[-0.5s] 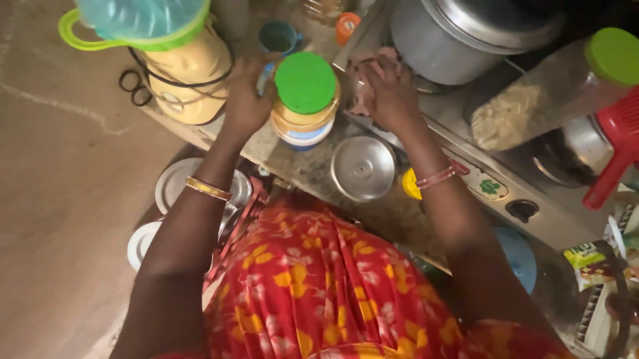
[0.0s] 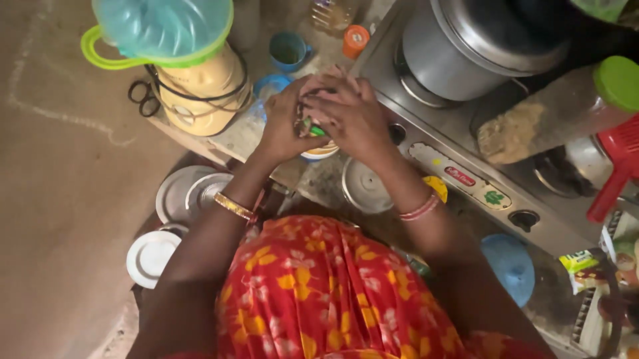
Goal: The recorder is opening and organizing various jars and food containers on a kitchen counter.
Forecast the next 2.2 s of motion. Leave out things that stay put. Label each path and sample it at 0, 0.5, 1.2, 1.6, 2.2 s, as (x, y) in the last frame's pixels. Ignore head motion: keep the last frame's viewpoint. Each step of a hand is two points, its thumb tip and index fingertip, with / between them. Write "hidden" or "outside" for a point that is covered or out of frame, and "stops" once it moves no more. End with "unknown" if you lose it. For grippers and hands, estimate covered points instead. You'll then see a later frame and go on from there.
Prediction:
pinkish-brown cleaning cloth: (321, 98) (323, 100) (316, 113) (328, 85) (349, 96)
right hand: (322, 122)/(308, 101) (333, 116)/(317, 105) (322, 126)/(312, 121) (327, 107)/(313, 91) (345, 119)/(334, 108)

